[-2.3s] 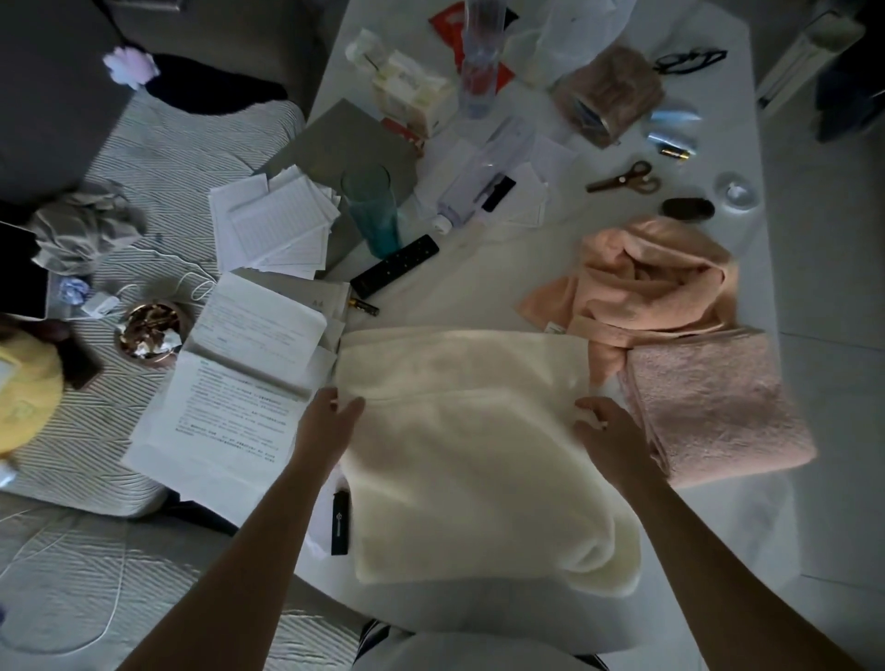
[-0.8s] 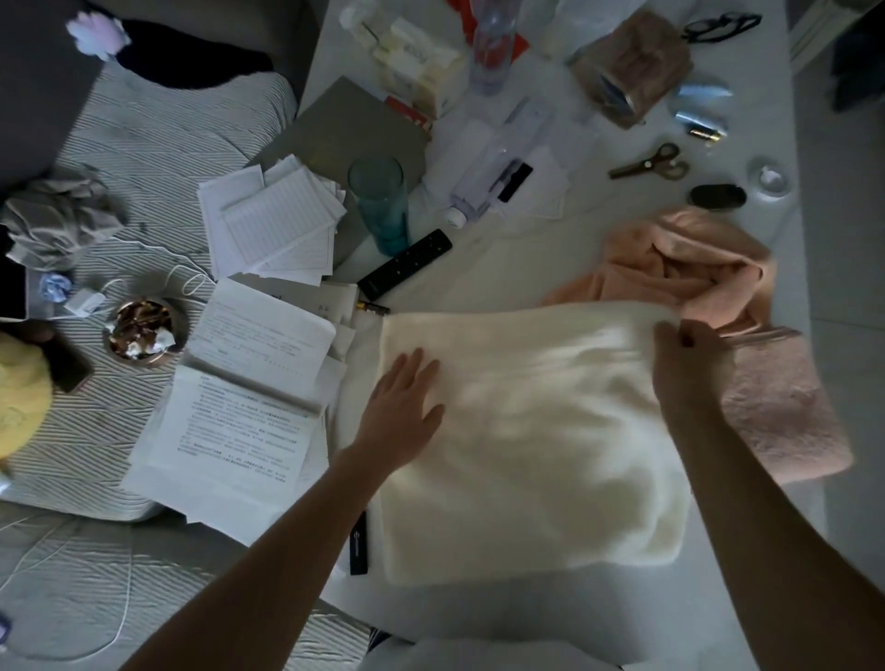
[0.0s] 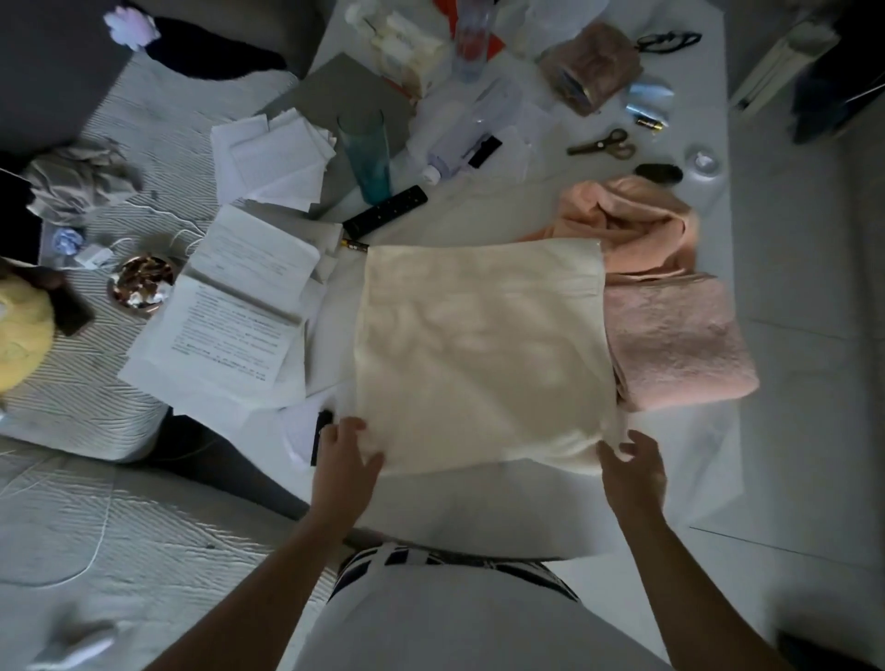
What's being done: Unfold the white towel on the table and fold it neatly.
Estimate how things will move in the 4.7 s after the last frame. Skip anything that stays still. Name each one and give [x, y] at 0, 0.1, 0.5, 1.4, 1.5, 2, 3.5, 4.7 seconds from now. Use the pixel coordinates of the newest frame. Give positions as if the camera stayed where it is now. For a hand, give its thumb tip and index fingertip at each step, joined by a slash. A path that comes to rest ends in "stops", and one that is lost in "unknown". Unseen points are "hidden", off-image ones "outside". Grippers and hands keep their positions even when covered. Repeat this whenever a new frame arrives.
cream white towel: [487, 354] [481, 354] [483, 370] [483, 423] [483, 422] [483, 422] [483, 422] [461, 411]
left hand: [383, 457]/[365, 432] [385, 462]/[358, 446] [335, 476]/[336, 475] [359, 542]/[338, 517] [397, 504]/[377, 470] [458, 382]/[441, 340] [392, 577]/[405, 508] [320, 382]/[324, 389]
right hand: [596, 443]/[623, 435] [594, 454]/[600, 448] [658, 468]/[656, 471] [641, 515]/[644, 502] [606, 501]/[616, 465] [479, 392]/[483, 348] [618, 569]/[604, 511] [582, 344]/[579, 360]

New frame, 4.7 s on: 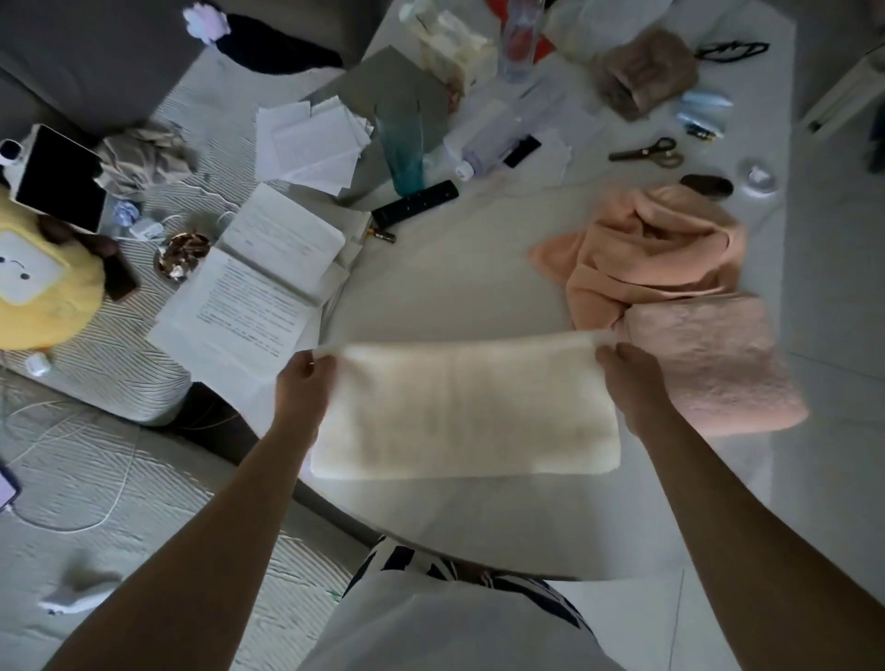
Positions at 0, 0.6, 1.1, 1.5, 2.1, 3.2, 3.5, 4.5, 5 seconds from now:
cream white towel: [467, 408] [464, 412] [459, 406] [459, 406] [476, 383] [503, 473] [521, 498] [497, 391] [498, 387]
left hand: [330, 361]/[332, 369] [340, 356]/[340, 358] [407, 413]/[408, 372] [404, 414]/[401, 370] [410, 375]/[400, 365] [452, 569]/[417, 524] [452, 630]/[474, 571] [445, 364]/[450, 343] [451, 384]/[459, 358]
right hand: [600, 352]/[595, 368] [585, 365]/[587, 377] [399, 420]/[414, 373] [549, 403]/[580, 368] [589, 299]/[600, 292] [578, 593]/[590, 540] [611, 630]/[582, 565] [538, 356]/[543, 334] [531, 358]/[534, 345]

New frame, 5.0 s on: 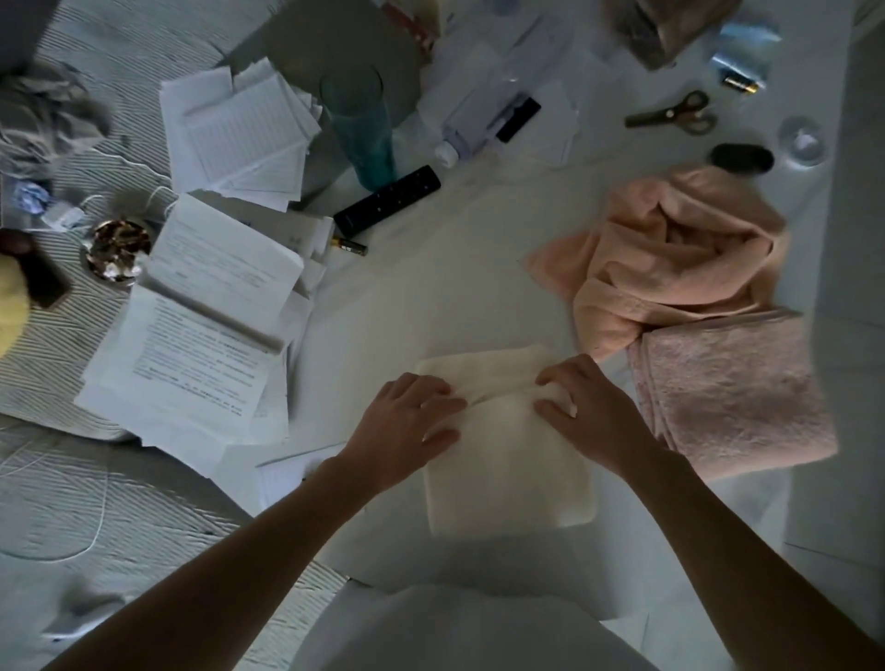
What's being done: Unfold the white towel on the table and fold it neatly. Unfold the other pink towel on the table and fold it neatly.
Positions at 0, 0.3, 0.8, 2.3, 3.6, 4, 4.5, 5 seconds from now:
cream white towel: [503, 445] [504, 443] [505, 441] [500, 427] [501, 454] [656, 430] [761, 407] [796, 347]
peach pink towel: [675, 252] [675, 252] [675, 252] [675, 252] [675, 252] [675, 252] [675, 252] [704, 212]
left hand: [448, 439]/[455, 408] [456, 431]/[460, 389] [470, 419]/[462, 402] [444, 368]/[452, 343] [444, 451]/[438, 463] [573, 420]/[560, 423] [691, 421]/[666, 440] [708, 321]/[655, 305]
right hand: [538, 405]/[541, 387] [541, 399]/[546, 392] [544, 399]/[549, 394] [554, 371]/[560, 332] [571, 453]/[553, 462] [724, 437]/[711, 436] [835, 426]/[809, 421] [857, 373]/[817, 382]

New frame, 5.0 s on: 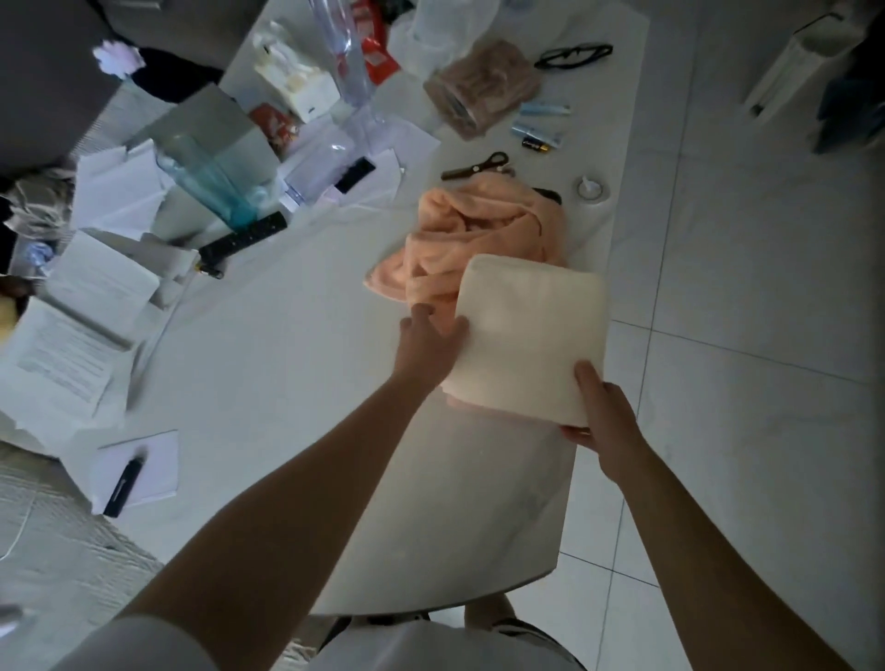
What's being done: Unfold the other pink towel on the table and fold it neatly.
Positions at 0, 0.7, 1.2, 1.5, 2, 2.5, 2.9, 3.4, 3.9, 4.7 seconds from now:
cream white towel: [528, 339] [513, 354] stops
peach pink towel: [473, 235] [428, 291] [332, 401] [314, 398] [282, 404] [288, 409] [305, 431] [302, 481] [307, 480] [240, 432]
left hand: [459, 319]/[432, 310] [372, 378]/[363, 376] [268, 431]/[269, 405] [311, 371]/[320, 387] [203, 431]/[227, 387] [185, 396]/[231, 395] [171, 404]/[221, 405] [171, 534]/[215, 525] [149, 526]/[183, 504] [39, 493]/[49, 485]
right hand: [580, 362]/[577, 378] [437, 449]/[444, 440] [338, 387]/[377, 384] [319, 385]/[304, 379] [283, 390]/[293, 387] [348, 376]/[346, 372] [384, 408]/[361, 409] [386, 480]/[377, 488] [396, 480]/[394, 470] [386, 493]/[384, 533]

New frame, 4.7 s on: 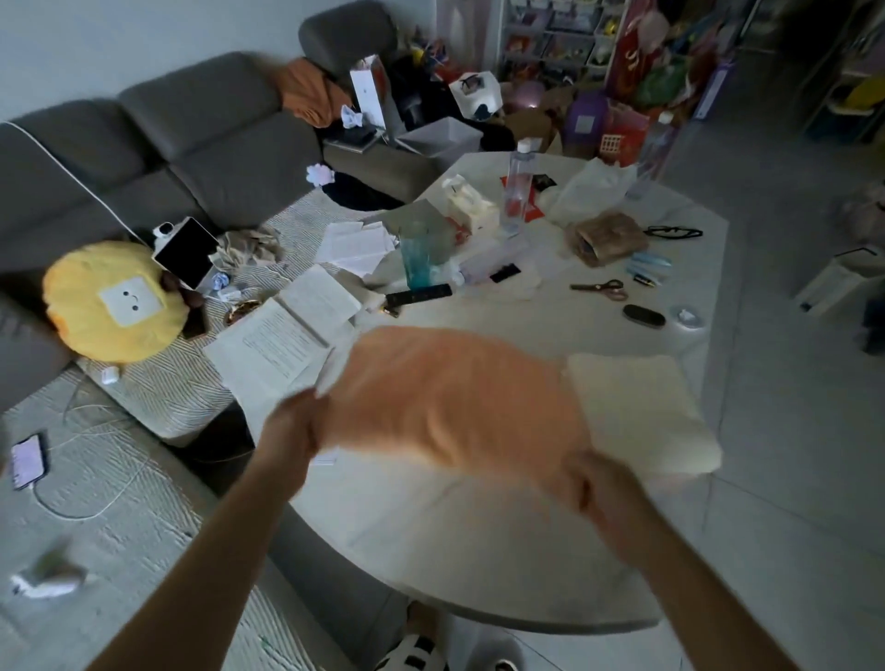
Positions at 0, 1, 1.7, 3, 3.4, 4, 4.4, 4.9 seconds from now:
peach pink towel: [452, 404] [455, 479] [459, 474] [431, 431] [427, 433] [437, 445] [443, 461] [439, 482]
left hand: [332, 401]/[336, 398] [386, 387]/[385, 401] [419, 380]/[404, 389] [355, 398]/[355, 392] [358, 406]/[351, 402] [344, 473]/[334, 483] [326, 507]/[320, 506] [315, 566]/[313, 575]
right hand: [565, 466]/[579, 482] [522, 432]/[527, 437] [519, 458]/[548, 446] [535, 397]/[526, 404] [501, 442]/[502, 457] [507, 499]/[509, 508] [542, 511]/[547, 508] [533, 615]/[547, 638]

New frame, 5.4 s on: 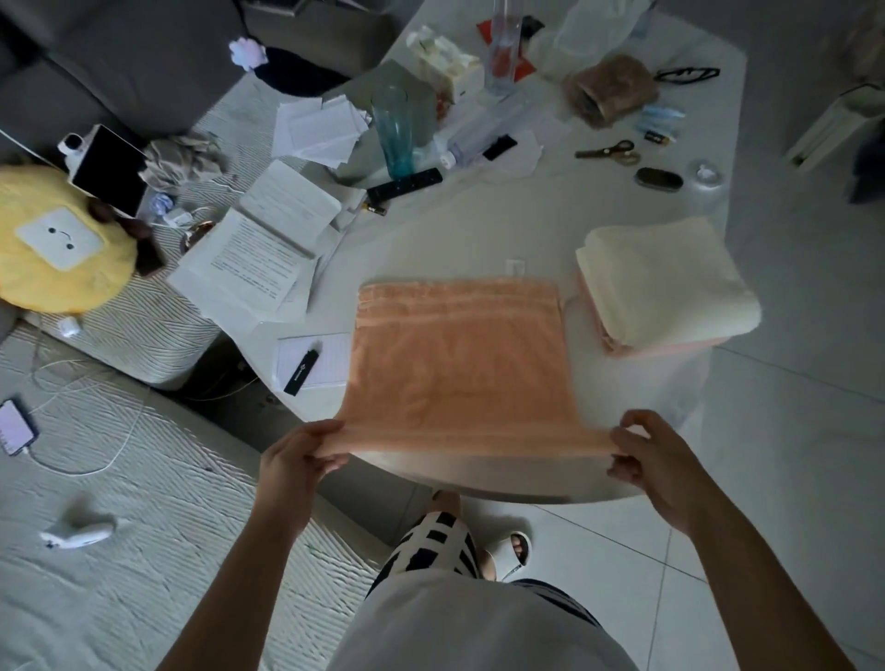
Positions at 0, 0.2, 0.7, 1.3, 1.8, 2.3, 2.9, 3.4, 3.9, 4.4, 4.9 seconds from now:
peach pink towel: [460, 371] [463, 347] [453, 320] [456, 318] [456, 318] [470, 308] [485, 348] [485, 396] [509, 402] [510, 354] [505, 362]
left hand: [322, 452]/[340, 432] [335, 399]/[342, 372] [349, 273]/[349, 289] [431, 306]/[433, 276] [400, 311]/[391, 284] [409, 302]/[400, 306] [423, 445]/[439, 419] [430, 512]/[438, 485] [466, 499]/[476, 454] [459, 335]/[469, 313] [456, 362]/[460, 348]
right hand: [608, 435]/[613, 430] [589, 376]/[584, 358] [543, 267]/[542, 270] [468, 302]/[477, 269] [528, 303]/[557, 287] [544, 253]/[555, 251] [491, 473]/[500, 412] [528, 506]/[519, 489] [544, 458]/[533, 443] [559, 322]/[553, 309] [545, 338]/[550, 337]

